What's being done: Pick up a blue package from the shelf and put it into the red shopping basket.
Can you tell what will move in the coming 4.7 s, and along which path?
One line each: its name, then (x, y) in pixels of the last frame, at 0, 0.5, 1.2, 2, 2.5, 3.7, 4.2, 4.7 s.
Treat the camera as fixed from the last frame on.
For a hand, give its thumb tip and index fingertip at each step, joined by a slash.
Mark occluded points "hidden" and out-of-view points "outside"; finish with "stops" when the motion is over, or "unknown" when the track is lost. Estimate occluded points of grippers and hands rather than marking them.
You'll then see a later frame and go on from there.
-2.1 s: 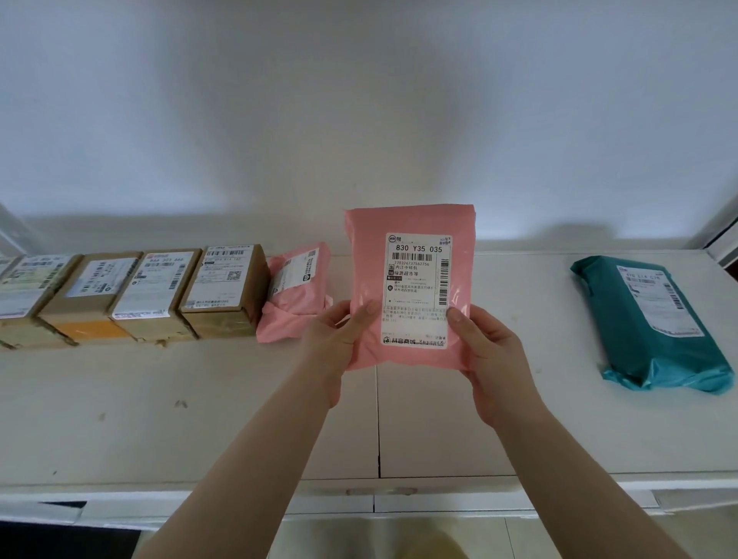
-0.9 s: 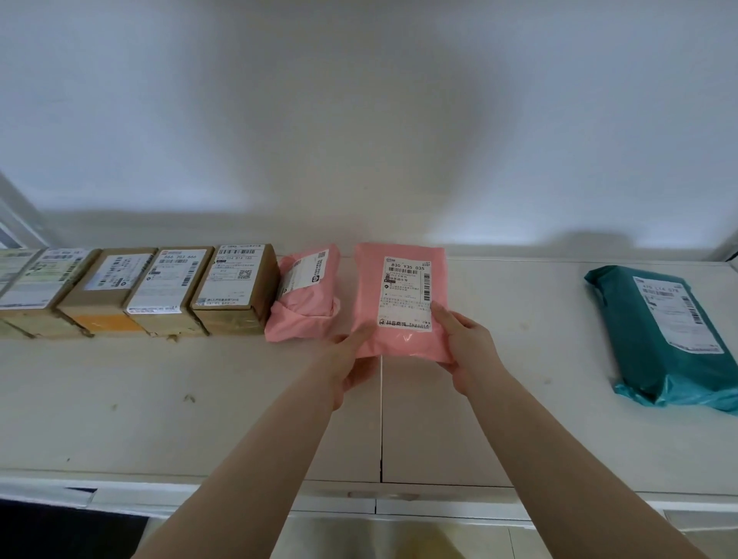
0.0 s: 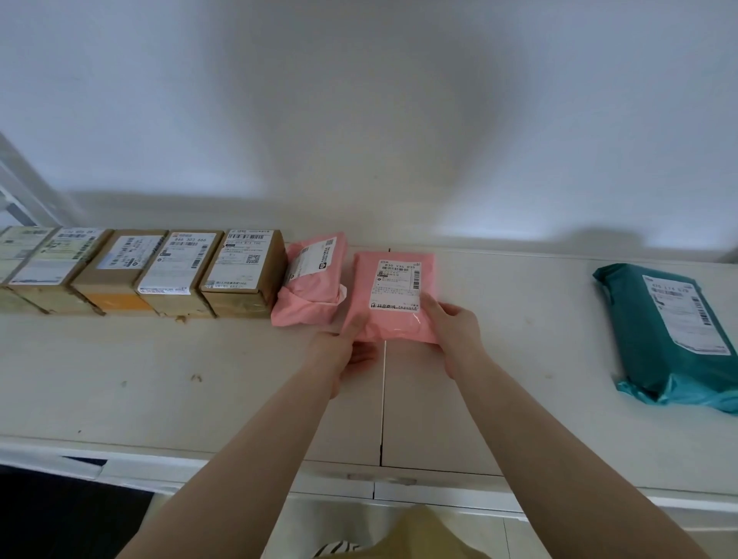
teal blue mailer package: (672, 334) (672, 334) (672, 334) (620, 307) (616, 294) (662, 293) (711, 394) outside
left hand: (370, 310)/(372, 340) (436, 325)/(442, 356) (661, 322)/(632, 348) (600, 320)/(576, 312) (579, 324)/(564, 300) (630, 326)/(602, 312) (660, 449)/(616, 400) outside
right hand: (422, 294)/(421, 300) (468, 299)/(469, 312) (721, 319)/outside (667, 325)/(663, 313) (680, 335)/(675, 290) outside outside outside

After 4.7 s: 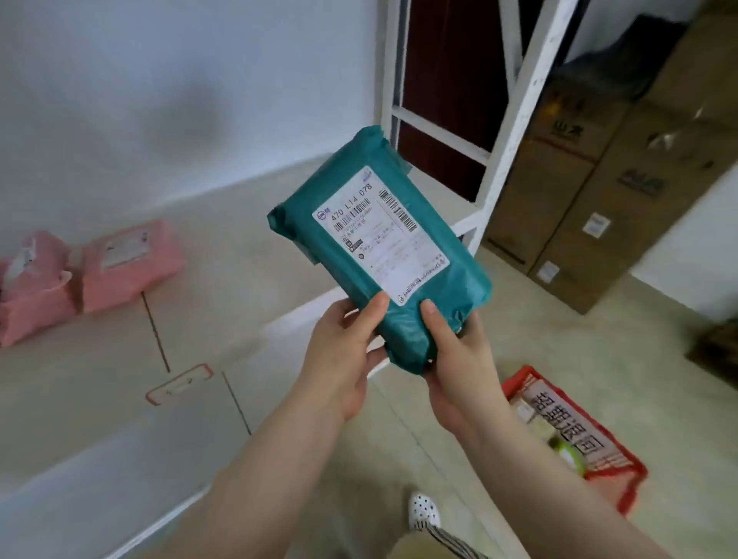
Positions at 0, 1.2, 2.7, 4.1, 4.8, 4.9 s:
teal blue mailer package: (382, 248) (714, 377) (592, 474) (571, 481) (579, 484) (579, 485)
left hand: (385, 299)/(381, 296) (730, 401)/(690, 395) (581, 471)/(568, 464) (565, 464)/(558, 461) (571, 467)/(565, 460) (572, 468)/(565, 461)
right hand: (420, 306)/(430, 287) (726, 415)/(737, 419) (591, 496)/(604, 507) (584, 494)/(592, 499) (590, 496)/(601, 501) (588, 494)/(600, 500)

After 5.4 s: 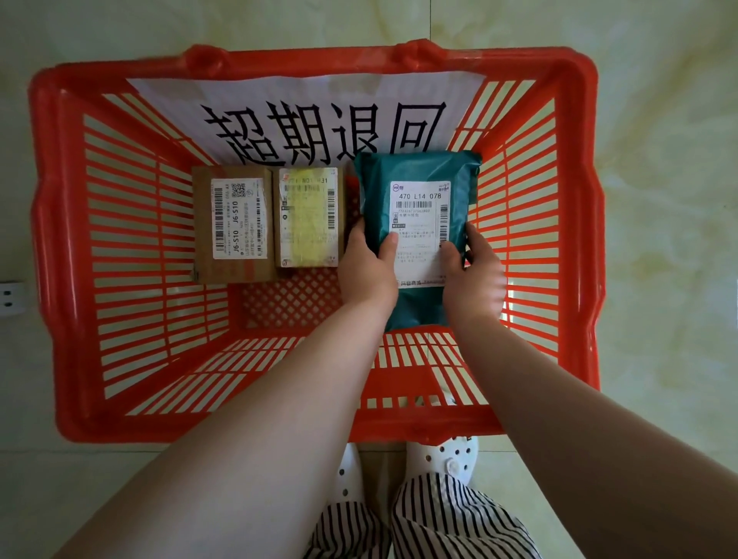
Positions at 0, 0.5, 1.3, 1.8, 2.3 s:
left hand: (391, 229)/(366, 214) (391, 226)/(363, 212) (245, 257)/(262, 286) (244, 237)/(256, 272) (253, 232)/(264, 275)
right hand: (448, 240)/(473, 219) (447, 237)/(471, 222) (305, 268)/(335, 276) (317, 254)/(335, 267) (308, 254)/(318, 285)

